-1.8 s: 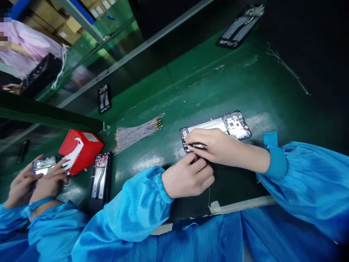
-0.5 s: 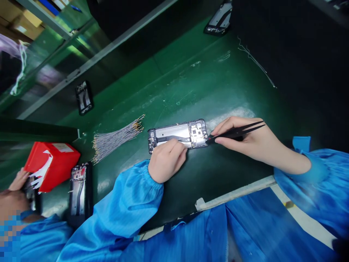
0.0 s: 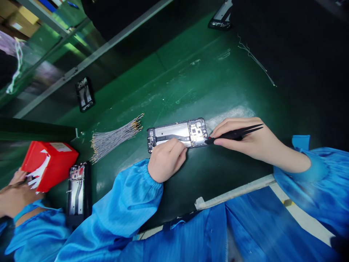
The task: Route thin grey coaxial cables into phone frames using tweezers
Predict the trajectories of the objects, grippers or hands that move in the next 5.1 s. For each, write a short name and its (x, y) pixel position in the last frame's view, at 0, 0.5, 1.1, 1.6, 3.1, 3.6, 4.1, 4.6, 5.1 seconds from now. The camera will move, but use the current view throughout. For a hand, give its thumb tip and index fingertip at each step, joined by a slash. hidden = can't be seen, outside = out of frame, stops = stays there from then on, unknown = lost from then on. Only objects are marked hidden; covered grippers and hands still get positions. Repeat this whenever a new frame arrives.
black tweezers: (234, 134) (234, 134) (234, 153) (212, 129) (206, 129) (207, 128) (203, 127) (201, 127) (198, 125)
black and silver phone frame: (177, 136) (176, 136) (176, 137) (176, 139) (175, 137) (173, 137) (168, 136) stops
left hand: (184, 149)/(183, 152) (185, 149)/(184, 153) (191, 149)/(190, 150) (193, 142)/(192, 145) (194, 151)/(200, 147) (183, 153)/(193, 148) (183, 151)/(192, 147) (180, 149)/(189, 147) (180, 150)/(188, 151)
right hand: (216, 143)/(213, 140) (216, 144)/(214, 141) (214, 152)/(209, 153) (207, 139)/(205, 137) (205, 139)/(202, 138) (205, 139)/(203, 137) (200, 138)/(198, 135) (196, 139)/(196, 134) (192, 140)/(193, 131)

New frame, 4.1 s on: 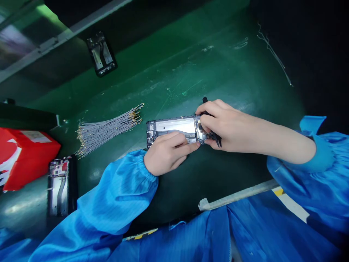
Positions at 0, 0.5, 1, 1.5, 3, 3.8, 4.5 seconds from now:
black tweezers: (213, 124) (211, 124) (207, 122) (205, 121) (202, 121) (223, 95) (205, 117)
black and silver phone frame: (179, 132) (177, 134) (174, 133) (172, 132) (184, 135) (179, 12) outside
black and silver phone frame: (101, 53) (101, 53) (101, 53) (101, 53) (101, 53) (101, 53) (195, 92)
left hand: (189, 149)/(198, 146) (187, 147)/(195, 145) (186, 148)/(194, 149) (186, 149)/(193, 150) (187, 151)/(189, 147) outside/(162, 11) (187, 133)/(191, 107)
right hand: (208, 136)/(206, 132) (203, 137)/(203, 131) (198, 137)/(200, 128) (196, 137)/(198, 127) (193, 137)/(197, 127) (209, 106)/(216, 106) (197, 128)/(194, 121)

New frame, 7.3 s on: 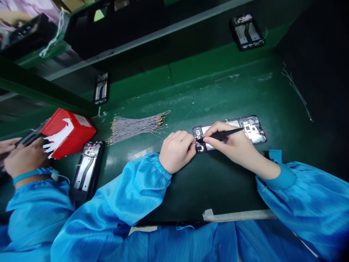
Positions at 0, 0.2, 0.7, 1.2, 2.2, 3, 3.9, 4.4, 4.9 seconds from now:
black tweezers: (221, 135) (221, 135) (221, 135) (221, 135) (215, 146) (272, 132) (255, 156) (254, 157) (254, 161)
black and silver phone frame: (230, 134) (230, 134) (230, 134) (230, 134) (230, 134) (215, 136) (200, 138) stops
left hand: (193, 143)/(191, 145) (194, 143)/(192, 146) (194, 143)/(192, 145) (193, 143)/(192, 146) (195, 144)/(192, 146) (200, 159)/(201, 157) (217, 158)/(213, 160) stops
right hand: (206, 139)/(206, 140) (205, 138)/(206, 140) (205, 139)/(207, 140) (205, 139)/(206, 139) (203, 144)/(202, 149) (249, 135)/(253, 139) (235, 159)/(233, 156) (235, 160)/(232, 156) (235, 163)/(231, 160)

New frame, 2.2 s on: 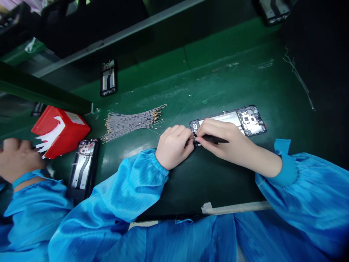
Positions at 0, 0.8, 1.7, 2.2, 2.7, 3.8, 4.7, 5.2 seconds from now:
black tweezers: (213, 139) (272, 122) (254, 148) (254, 149) (253, 153) (253, 144) (238, 140) (231, 136)
black and silver phone frame: (228, 126) (212, 129) (197, 131) (197, 131) (197, 131) (202, 137) stops
left hand: (192, 138)/(189, 140) (198, 154)/(199, 151) (215, 151)/(211, 154) (216, 152)/(210, 154) (216, 152)/(209, 155) (222, 153)/(220, 153) (220, 158)/(222, 159) (223, 158)/(222, 158)
right hand: (200, 138)/(199, 143) (248, 127)/(252, 131) (234, 152)/(231, 149) (233, 153)/(230, 149) (233, 156)/(229, 153) (239, 148)/(229, 139) (233, 150)/(223, 138) (231, 147)/(220, 135)

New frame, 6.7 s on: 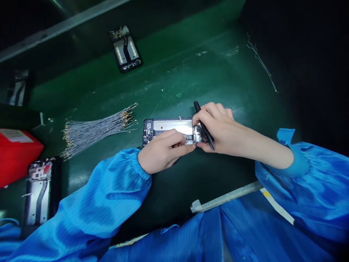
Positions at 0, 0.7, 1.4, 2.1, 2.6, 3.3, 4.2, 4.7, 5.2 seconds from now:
black tweezers: (204, 126) (201, 123) (199, 127) (196, 127) (206, 112) (205, 106) (181, 136) (183, 130) (188, 128)
black and silver phone frame: (176, 133) (174, 135) (173, 134) (174, 135) (187, 125) (120, 26) stops
black and silver phone frame: (126, 49) (126, 49) (126, 49) (126, 49) (126, 49) (164, 26) (204, 124) (208, 126) (203, 124)
left hand: (187, 149)/(194, 148) (183, 148)/(191, 151) (182, 143)/(187, 145) (182, 148)/(185, 152) (180, 142)/(184, 115) (183, 48)/(178, 43) (131, 129)/(133, 129) (152, 130)/(156, 130) (156, 134)/(159, 136)
right hand: (200, 140)/(194, 126) (195, 140)/(193, 125) (193, 141)/(192, 128) (193, 141)/(189, 127) (195, 126)/(195, 113) (199, 115)/(198, 103) (188, 143)/(183, 144) (174, 131)/(165, 129) (176, 133)/(170, 132)

